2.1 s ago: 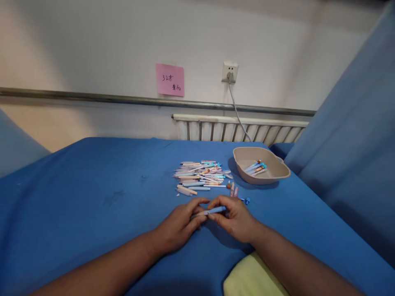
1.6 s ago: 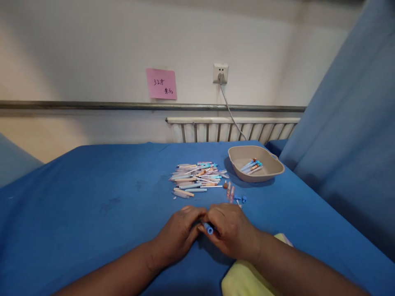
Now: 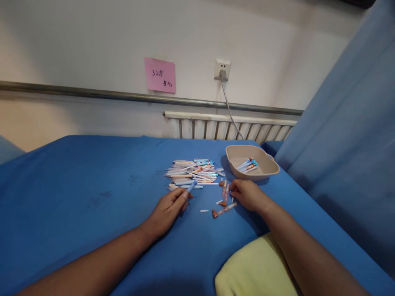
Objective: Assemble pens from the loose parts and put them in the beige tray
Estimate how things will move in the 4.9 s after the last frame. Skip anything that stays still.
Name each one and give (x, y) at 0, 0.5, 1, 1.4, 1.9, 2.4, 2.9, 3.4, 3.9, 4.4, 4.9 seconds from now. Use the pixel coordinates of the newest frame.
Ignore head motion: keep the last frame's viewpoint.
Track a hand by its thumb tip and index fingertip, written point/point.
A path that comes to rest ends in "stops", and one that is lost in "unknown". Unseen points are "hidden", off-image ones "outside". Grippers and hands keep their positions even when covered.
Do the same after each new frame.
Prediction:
blue and white pen: (187, 192) (182, 186) (179, 184) (187, 191) (191, 202) (193, 205) (194, 206) (196, 210) (195, 203) (191, 196) (193, 200)
small white plastic stick: (204, 210) (204, 210) (207, 206) (209, 202) (211, 196) (209, 198) (210, 199) (211, 201) (206, 189) (200, 183) (206, 187)
brown pen topper: (215, 214) (215, 214) (215, 214) (215, 214) (215, 214) (215, 214) (215, 214) (215, 214) (215, 214) (215, 214) (216, 201)
left hand: (190, 193)/(193, 200) (184, 185)/(188, 192) (181, 182)/(185, 189) (190, 191)/(192, 197) (195, 202)/(193, 211) (196, 209)/(195, 213) (196, 210)/(196, 214) (200, 212)/(195, 225) (197, 204)/(199, 211) (193, 194)/(196, 202) (198, 201)/(197, 206)
right hand: (233, 193)/(231, 192) (233, 192)/(232, 191) (206, 217)/(201, 218) (209, 212)/(206, 215) (212, 196)/(214, 197) (211, 199)/(210, 202) (211, 198)/(211, 202) (211, 198)/(216, 202) (225, 180)/(224, 189) (238, 200)/(237, 202) (219, 219)/(215, 220)

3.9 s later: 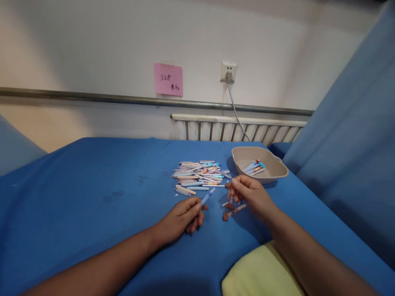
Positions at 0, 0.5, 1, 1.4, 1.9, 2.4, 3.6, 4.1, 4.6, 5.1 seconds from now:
blue and white pen: (201, 204) (197, 196) (200, 201) (200, 203) (202, 208) (203, 211) (194, 229) (194, 227) (194, 225) (196, 207)
small white plastic stick: (212, 190) (206, 184) (212, 188) (213, 191) (218, 197) (217, 201) hidden hidden hidden hidden
brown pen topper: (225, 216) (225, 216) (225, 203) (224, 193) (223, 193) (219, 198) (214, 204) (214, 204) (216, 203) (216, 182)
left hand: (204, 205)/(206, 212) (200, 195)/(202, 203) (205, 202)/(204, 207) (205, 205)/(203, 210) (207, 211)/(206, 216) (208, 212)/(206, 221) (208, 212)/(207, 220) (209, 212)/(205, 217) (210, 211)/(207, 215) (211, 196)/(208, 199)
right hand: (231, 182)/(231, 190) (244, 202)/(243, 204) (225, 221)/(222, 221) (224, 193)/(225, 196) (226, 189)/(222, 193) (221, 195)/(218, 197) (215, 201)/(215, 206) (215, 201)/(216, 206) (220, 194)/(213, 202) (213, 194)/(211, 204)

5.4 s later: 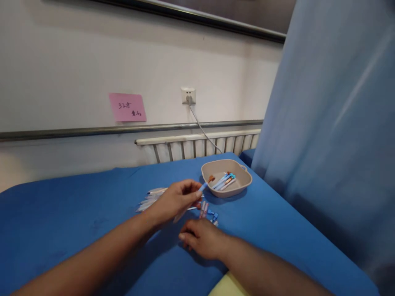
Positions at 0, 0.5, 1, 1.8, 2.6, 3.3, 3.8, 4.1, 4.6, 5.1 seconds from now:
blue and white pen: (194, 198) (223, 170) (221, 178) hidden (223, 184) stops
brown pen topper: (212, 178) (236, 159) (230, 169) hidden (231, 177) stops
pale gray pen barrel: (149, 235) (149, 235) (149, 235) (149, 235) (149, 235) (153, 237) (156, 238) (150, 234) (155, 240) (161, 237)
thin white ink refill: (186, 216) (186, 216) (186, 216) (186, 216) (186, 216) (186, 216) (183, 221) (185, 216) (178, 215) (182, 211)
left hand: (206, 194)/(204, 193) (233, 166)/(230, 166) (226, 174)/(223, 171) unknown
right hand: (180, 239)/(179, 244) (180, 238)/(182, 235) (183, 239)/(181, 236) (184, 239)/(181, 236) (197, 216)/(197, 220) (195, 220)/(191, 216) (196, 218)/(193, 217) (196, 220)/(192, 218) (192, 217)/(191, 220) (192, 211)/(196, 216)

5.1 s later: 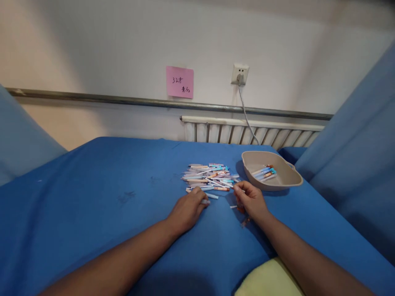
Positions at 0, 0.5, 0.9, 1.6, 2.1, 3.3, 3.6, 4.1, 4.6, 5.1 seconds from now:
pale gray pen barrel: (204, 201) (193, 193) (193, 194) (194, 195) (195, 196) (197, 200) (197, 203) (203, 204) (207, 212) (211, 222)
thin white ink refill: (225, 185) (229, 194) (228, 196) (227, 196) (224, 199) (221, 207) (223, 205) (223, 207) (221, 212) (224, 221)
left hand: (207, 203)/(208, 204) (206, 196)/(205, 197) (206, 198)/(206, 198) (207, 199)/(206, 198) (207, 201)/(207, 201) (210, 206)/(211, 202) (204, 199)/(211, 201) (207, 205)/(211, 207) (211, 214)/(215, 215) (218, 227)/(221, 229)
right hand: (234, 187)/(235, 193) (232, 194)/(232, 198) (233, 196)/(231, 200) (232, 197)/(231, 201) (230, 201)/(227, 203) (225, 214)/(214, 206) (226, 209)/(217, 203) (225, 211)/(216, 205) (223, 213)/(218, 214) (227, 200)/(221, 208)

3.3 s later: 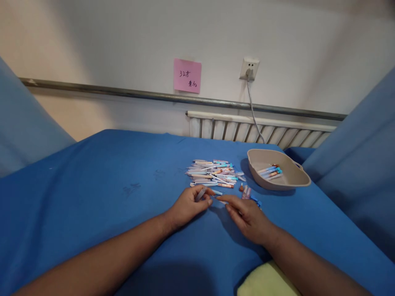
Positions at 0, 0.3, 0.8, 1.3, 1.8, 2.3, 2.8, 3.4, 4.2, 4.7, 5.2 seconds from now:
pale gray pen barrel: (201, 194) (201, 197) (206, 199) (211, 206) (215, 217) (218, 226) (219, 220) (212, 203) (209, 203) (209, 204) (215, 213)
thin white ink refill: (225, 202) (227, 201) (226, 203) (225, 208) (227, 216) (229, 224) (232, 218) (223, 198) (222, 200) (222, 201) hidden
pink patterned pen upper barrel: hidden hidden hidden hidden hidden hidden hidden (254, 212) (244, 196) (244, 198) (234, 207)
left hand: (214, 201)/(214, 197) (208, 194)/(215, 196) (211, 199)/(215, 202) (215, 209)/(218, 210) (222, 221)/(225, 224) (230, 231)/(236, 230) (229, 221)/(227, 229) (221, 202)/(218, 208) (217, 203)/(216, 210) (216, 205)/(217, 211) (217, 219)/(223, 209)
right hand: (229, 209)/(218, 201) (230, 205)/(221, 198) (229, 206)/(219, 201) (227, 209)/(221, 209) (231, 196)/(225, 203) (231, 199)/(220, 203) (237, 189)/(225, 196) (257, 213)/(252, 211) (243, 197)/(243, 199) (244, 198)/(242, 202) (231, 208)/(229, 210)

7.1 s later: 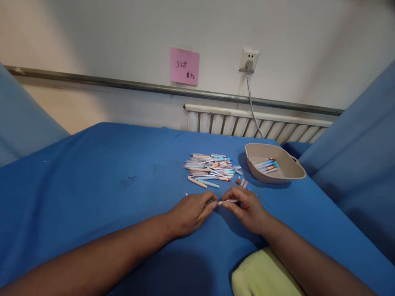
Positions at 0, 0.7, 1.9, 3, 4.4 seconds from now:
pale gray pen barrel: (215, 203) (215, 208) (209, 197) (214, 198) (208, 193)
pink patterned pen upper barrel: (228, 201) (227, 208) (224, 201) (227, 201) (227, 187)
left hand: (218, 207)/(216, 209) (216, 207)/(210, 215) (217, 201)/(213, 195) (214, 191)/(212, 199) (211, 196)/(210, 193)
right hand: (224, 204)/(223, 204) (221, 210)/(221, 205) (225, 204)/(221, 204) (227, 202)/(224, 205) (236, 181)/(234, 184)

